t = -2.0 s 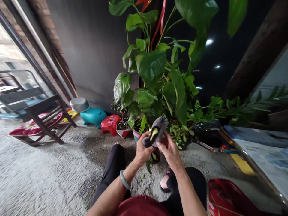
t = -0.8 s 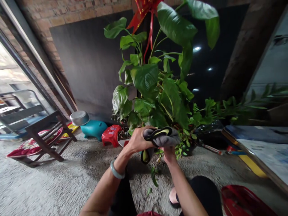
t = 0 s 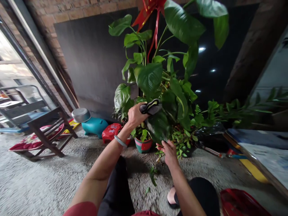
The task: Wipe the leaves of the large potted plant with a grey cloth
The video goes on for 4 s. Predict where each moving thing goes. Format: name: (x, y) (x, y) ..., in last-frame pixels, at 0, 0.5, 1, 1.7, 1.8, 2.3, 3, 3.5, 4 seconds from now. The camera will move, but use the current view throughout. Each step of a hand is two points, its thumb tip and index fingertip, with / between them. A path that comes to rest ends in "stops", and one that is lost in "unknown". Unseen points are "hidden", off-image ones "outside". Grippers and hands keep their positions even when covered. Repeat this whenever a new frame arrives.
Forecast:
grey and yellow cloth: (151, 108) (147, 124) (148, 108) (157, 139) (158, 125) (149, 119) (154, 118) (146, 111) (170, 54)
left hand: (147, 114)/(145, 104) (143, 129)/(144, 120) (145, 121)/(142, 109) (153, 139)/(156, 127) (151, 129)/(152, 116) (142, 125)/(141, 114) (147, 129)/(152, 118) (143, 120)/(137, 106) (162, 82)/(155, 59)
right hand: (161, 138)/(163, 142) (169, 135)/(172, 135) (163, 137)/(165, 140) (164, 139)/(165, 142) (163, 138)/(165, 142) (164, 139)/(166, 142) (163, 139)/(166, 142) (178, 133)/(178, 131) (168, 118)/(169, 120)

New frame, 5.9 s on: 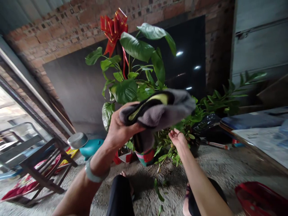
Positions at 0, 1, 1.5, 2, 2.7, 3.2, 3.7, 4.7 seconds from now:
grey and yellow cloth: (157, 112) (166, 122) (164, 118) (161, 149) (162, 151) (148, 159) (160, 168) (146, 141)
left hand: (149, 124)/(142, 107) (160, 127)/(158, 115) (160, 124)/(158, 112) (156, 156)/(156, 143) (161, 158)/(159, 145) (149, 169)/(146, 158) (163, 194)/(161, 166) (136, 146)/(141, 144)
right hand: (174, 124)/(173, 126) (166, 140)/(170, 142) (169, 141)/(171, 142) (171, 139)/(175, 140) (171, 143)/(174, 143) (145, 172)/(147, 164) (156, 175)/(161, 172) (145, 145)/(150, 140)

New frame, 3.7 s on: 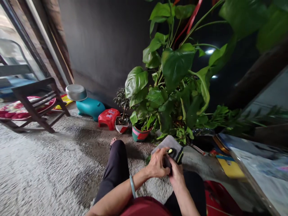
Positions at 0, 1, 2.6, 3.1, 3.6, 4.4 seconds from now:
grey and yellow cloth: (170, 151) (160, 124) (146, 138) (147, 144) (144, 122) (139, 132)
left hand: (167, 170)/(171, 150) (145, 124)/(148, 123) (139, 121)/(143, 122) (136, 120)/(138, 124) (135, 119)/(134, 121) unknown
right hand: (167, 155)/(169, 154) (159, 127)/(164, 125) (149, 136)/(151, 132) (148, 144)/(151, 141) (143, 125)/(147, 121) (139, 128)/(142, 126)

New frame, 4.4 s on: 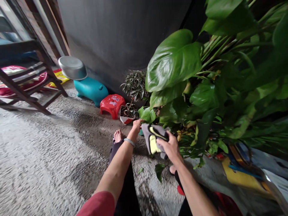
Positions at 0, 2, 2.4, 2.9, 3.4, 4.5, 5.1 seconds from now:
grey and yellow cloth: (155, 139) (182, 128) (185, 137) (189, 141) (176, 162) (225, 170) (254, 139)
right hand: (157, 135)/(160, 130) (181, 130)/(186, 126) (187, 139)/(190, 135) (189, 144)/(192, 140) (181, 162)/(182, 155) (239, 182)/(239, 167) (260, 157)/(262, 147)

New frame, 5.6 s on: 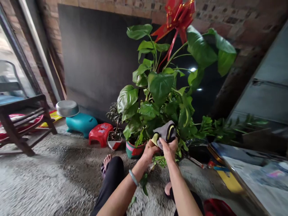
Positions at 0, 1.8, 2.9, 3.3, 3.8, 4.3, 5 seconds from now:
grey and yellow cloth: (165, 134) (161, 156) (162, 144) (209, 155) (190, 163) (271, 119) (185, 118)
left hand: (160, 149)/(159, 141) (135, 125)/(128, 129) (157, 130)/(154, 134) (157, 148)/(153, 149) (170, 137)/(166, 136) (188, 114)/(182, 112) (172, 119)/(171, 119)
right hand: (161, 137)/(169, 135) (168, 161)/(165, 149) (166, 153)/(165, 142) (211, 156)/(214, 150) (194, 159)/(189, 150) (252, 125)/(272, 114) (190, 123)/(190, 114)

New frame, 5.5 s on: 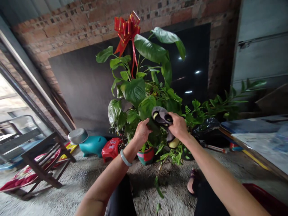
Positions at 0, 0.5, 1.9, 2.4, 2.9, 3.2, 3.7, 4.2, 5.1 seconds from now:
grey and yellow cloth: (163, 120) (159, 140) (209, 181) (187, 155) (185, 152) (207, 162) (205, 169) (179, 197) (197, 154)
left hand: (149, 118)/(150, 119) (146, 121)/(146, 123) (168, 154)/(162, 146) (175, 162)/(174, 154) (170, 163)/(171, 157) (170, 163)/(170, 157) (169, 161)/(168, 156) (167, 158)/(166, 154) (162, 155)/(167, 158)
right hand: (170, 119)/(166, 112) (170, 139)/(161, 131) (211, 178)/(216, 176) (191, 154)/(193, 149) (188, 150)/(187, 143) (211, 158)/(212, 152) (210, 166)/(213, 161) (182, 188)/(181, 182) (197, 156)/(199, 151)

